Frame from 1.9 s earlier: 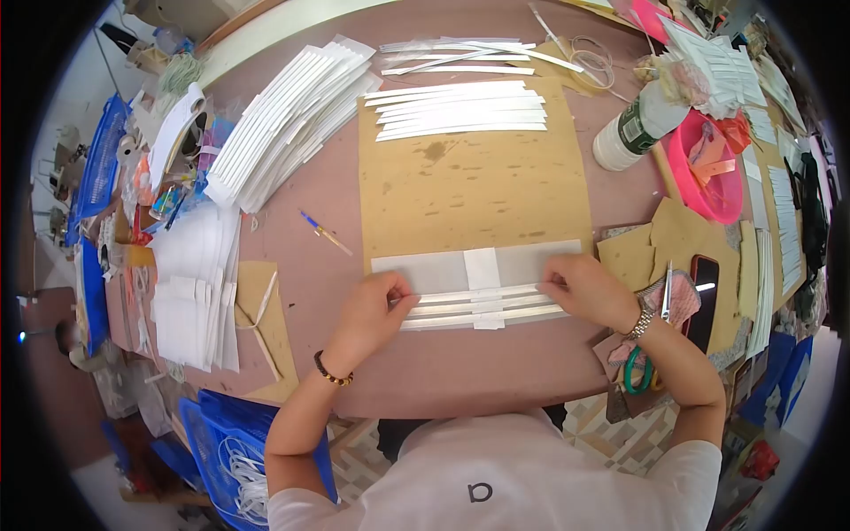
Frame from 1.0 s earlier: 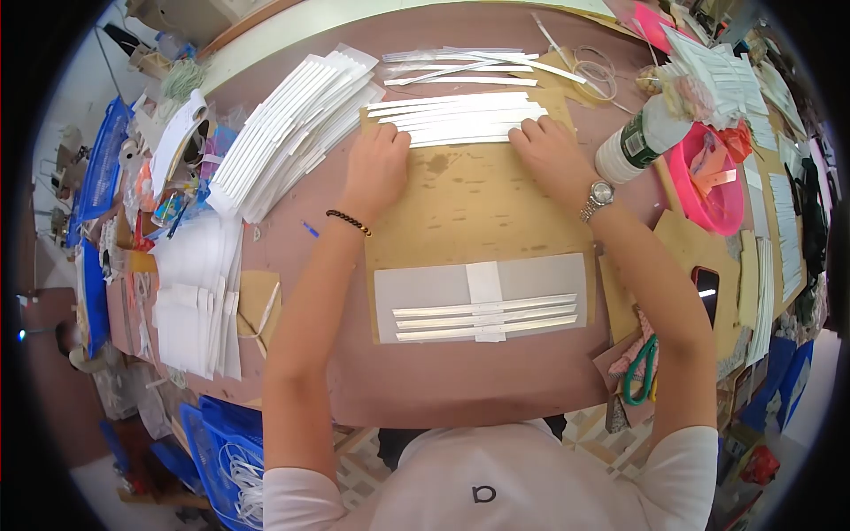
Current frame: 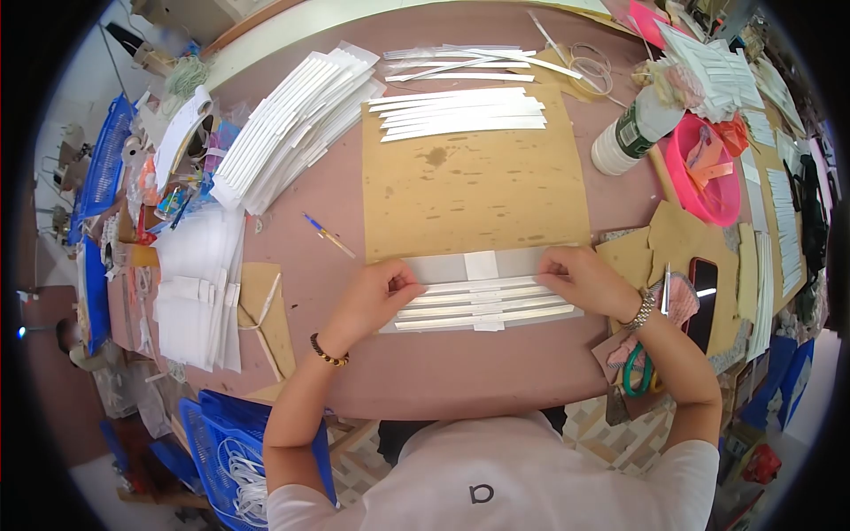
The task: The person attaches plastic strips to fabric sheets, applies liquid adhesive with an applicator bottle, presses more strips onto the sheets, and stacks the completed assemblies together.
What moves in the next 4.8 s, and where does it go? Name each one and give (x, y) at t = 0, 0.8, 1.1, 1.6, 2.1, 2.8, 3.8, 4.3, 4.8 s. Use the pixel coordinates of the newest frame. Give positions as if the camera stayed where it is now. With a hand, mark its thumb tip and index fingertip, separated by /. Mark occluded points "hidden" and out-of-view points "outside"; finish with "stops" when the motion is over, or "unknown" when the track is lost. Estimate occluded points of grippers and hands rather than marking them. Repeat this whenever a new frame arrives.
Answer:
white plastic strip: (464, 126) (464, 126) (459, 136) (480, 274) stops
white plastic strip: hidden hidden hidden (469, 128) (469, 128) (469, 128) (469, 139) (478, 162) (478, 261)
left hand: (419, 290)/(409, 291) (401, 171)/(403, 161) (397, 151)/(401, 145) (411, 281)/(405, 283) (414, 277)/(406, 279) (413, 277)/(405, 279) (413, 154)/(426, 141) (419, 167)/(417, 165) (418, 266)/(409, 267)
right hand: (541, 279)/(549, 276) (538, 162)/(534, 150) (534, 149)/(521, 136) (541, 271)/(546, 269) (540, 268)/(544, 265) (538, 266)/(544, 264) (532, 164)/(526, 154) (534, 166)/(541, 164) (531, 256)/(541, 250)

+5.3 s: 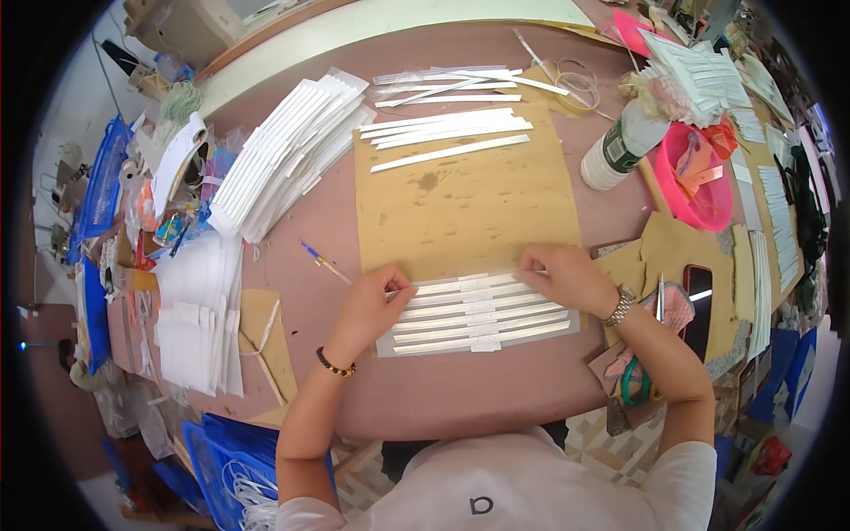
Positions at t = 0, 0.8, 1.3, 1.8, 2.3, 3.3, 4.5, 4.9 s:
translucent fabric sheet with white center band: (479, 312) (479, 312) (479, 312) (479, 312) (463, 314) (261, 148) stops
translucent fabric sheet with white center band: hidden hidden hidden hidden hidden hidden (185, 305) (191, 328)
white plastic strip: (481, 319) (481, 319) (481, 319) (481, 319) (463, 317) hidden hidden hidden
white plastic strip: (479, 307) (479, 307) (479, 307) (479, 307) (462, 305) hidden hidden hidden
white plastic strip: (478, 295) (478, 295) (478, 295) (478, 295) (461, 296) hidden hidden hidden
left hand: (412, 290)/(402, 292) (495, 326)/(479, 279) (425, 329)/(390, 287) (427, 329)/(389, 287) (384, 323)/(356, 285) (231, 227)/(204, 224) (155, 320)/(158, 317) (150, 333)/(151, 330)
right hand: (520, 278)/(531, 272) (508, 324)/(513, 294) (508, 315)/(534, 269) (526, 303)/(552, 263) (562, 325)/(580, 284) (329, 153)/(330, 136) (260, 355)/(255, 323) (198, 315)/(204, 295)

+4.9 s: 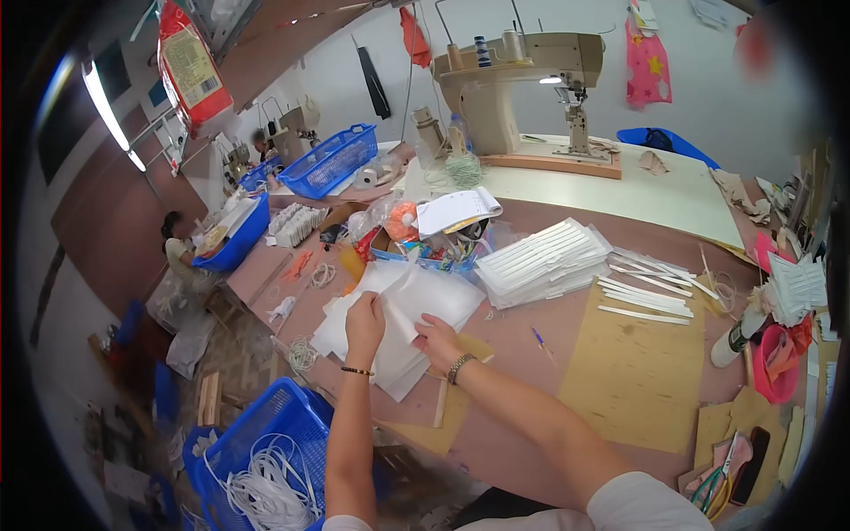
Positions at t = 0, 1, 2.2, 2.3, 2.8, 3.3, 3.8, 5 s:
translucent fabric sheet with white center band: (397, 325) (548, 346) (617, 430) stops
white plastic strip: (644, 316) (644, 316) (644, 316) (623, 360) (622, 427) (613, 442) stops
white plastic strip: hidden hidden (632, 347) (632, 347) (632, 347) (632, 347) (632, 347) (625, 368)
stained brown paper mat: (634, 358) (639, 363) (622, 400) stops
left hand: (376, 299)/(375, 297) (536, 326)/(539, 307) (604, 393)/(608, 381) (591, 364)/(594, 358) (581, 417)/(579, 416) (569, 433)/(563, 432) (568, 432)/(563, 431) (584, 363)/(585, 359)
right hand: (415, 322)/(421, 313) (612, 439)/(605, 420) (654, 397)/(652, 383) (651, 379)/(649, 364) (656, 442)/(655, 439) (646, 457)/(650, 457) (645, 457)/(649, 457) (664, 379)/(666, 373)

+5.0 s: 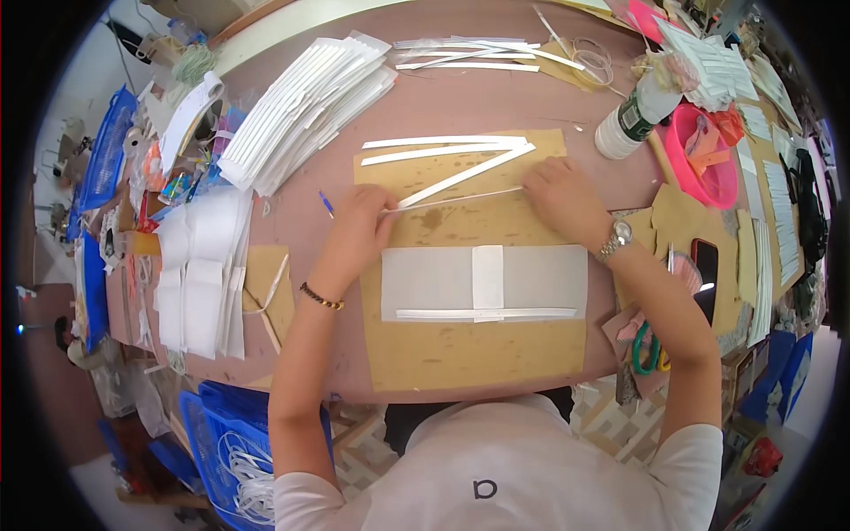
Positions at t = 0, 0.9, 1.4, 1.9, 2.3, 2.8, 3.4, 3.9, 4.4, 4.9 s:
white plastic strip: (460, 199) (485, 303) stops
white plastic strip: (465, 174) (465, 174) (465, 174) (447, 183) (480, 276) (484, 290) stops
white plastic strip: (441, 150) (441, 150) (441, 150) (441, 150) (441, 150) (441, 150) (441, 150) (441, 150) (457, 180) (451, 186)
left hand: (392, 216)/(390, 211) (416, 302)/(410, 300) (419, 303)/(410, 300) (390, 213)/(392, 201) (410, 278)/(406, 279) (416, 288)/(409, 287) (416, 290)/(407, 289) (389, 249)/(383, 232) (380, 197)/(387, 187) (390, 198)/(397, 193)
right hand: (531, 194)/(532, 186) (551, 301)/(555, 297) (550, 301)/(553, 296) (509, 177)/(497, 163) (546, 278)/(548, 273) (541, 292)/(548, 289) (538, 292)/(549, 289) (552, 250)/(558, 238) (539, 192)/(526, 174) (508, 188)/(505, 172)

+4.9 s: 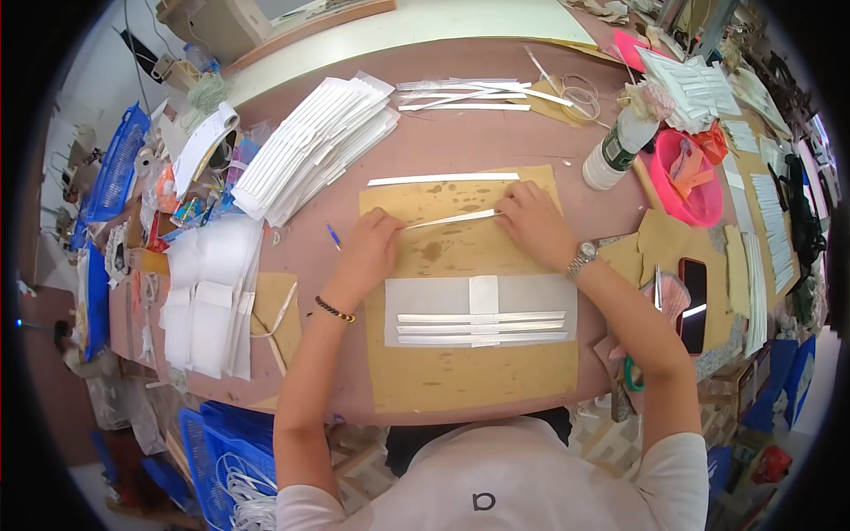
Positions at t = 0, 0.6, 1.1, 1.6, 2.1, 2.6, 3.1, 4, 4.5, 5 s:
white plastic strip: (449, 220) (469, 281) (480, 305) stops
white plastic strip: (444, 178) (444, 178) (444, 178) (444, 178) (444, 178) (444, 178) (458, 210) (478, 297) stops
left hand: (394, 232)/(400, 227) (399, 283)/(398, 277) (422, 303)/(422, 298) (418, 306)/(421, 303) (419, 306)/(421, 298) (398, 204)/(398, 199) (399, 224)/(395, 224) (418, 297)/(411, 300) (420, 295)/(411, 297) (470, 334)/(461, 298)
right hand: (501, 222)/(499, 207) (519, 269)/(517, 250) (528, 308)/(535, 305) (525, 307)/(534, 303) (524, 307)/(532, 303) (514, 211)/(511, 199) (527, 207)/(517, 194) (529, 295)/(536, 294) (528, 294)/(534, 292) (531, 308)/(538, 281)

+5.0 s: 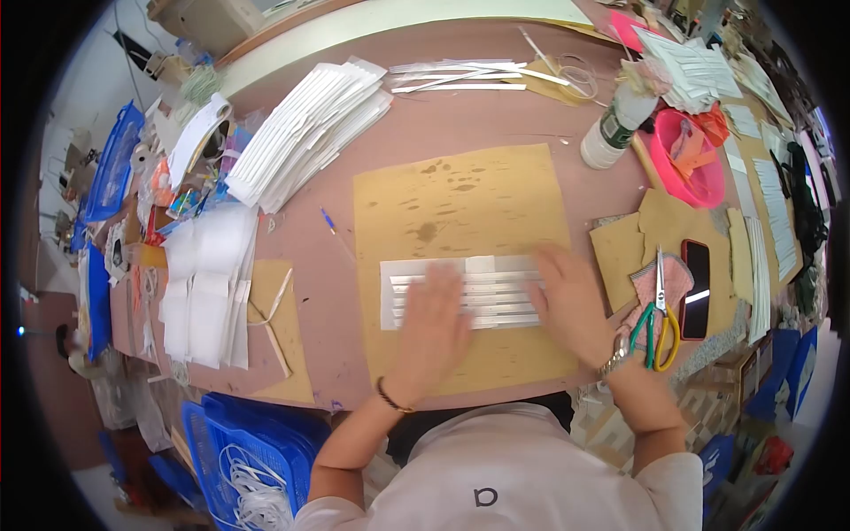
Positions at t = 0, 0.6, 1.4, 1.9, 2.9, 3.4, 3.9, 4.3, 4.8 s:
translucent fabric sheet with white center band: (481, 292) (481, 292) (572, 281) (695, 270) stops
white plastic strip: (483, 321) (483, 321) (581, 318) (699, 296) hidden hidden hidden hidden hidden
white plastic strip: (483, 309) (483, 309) (585, 307) (701, 289) hidden hidden hidden hidden hidden
white plastic strip: (482, 299) (482, 299) (585, 293) (701, 279) hidden hidden hidden hidden hidden
white plastic strip: (481, 288) (481, 288) (581, 278) (702, 269) hidden hidden hidden hidden hidden
white plastic strip: (479, 277) (479, 277) (581, 265) (702, 261) hidden hidden hidden hidden hidden
bunch of white plastic strips: (462, 76) (462, 76) (462, 76) (462, 76) (454, 80) outside (318, 186) (442, 293) (467, 302)
left hand: (467, 317)/(457, 279) (437, 318)/(407, 273) (420, 340)/(397, 297) (492, 353)/(473, 304) (497, 343)/(481, 290) (492, 343)/(475, 300) (489, 338)/(479, 304) (374, 327)/(362, 302) (460, 337)/(450, 304)
right hand: (529, 289)/(536, 261) (522, 320)/(544, 275) (648, 301)/(646, 278) (747, 272)/(756, 258) (476, 84)/(470, 75) (430, 18)/(438, 19) (380, 136)/(379, 122) (472, 298)/(464, 284) (507, 305)/(501, 290)

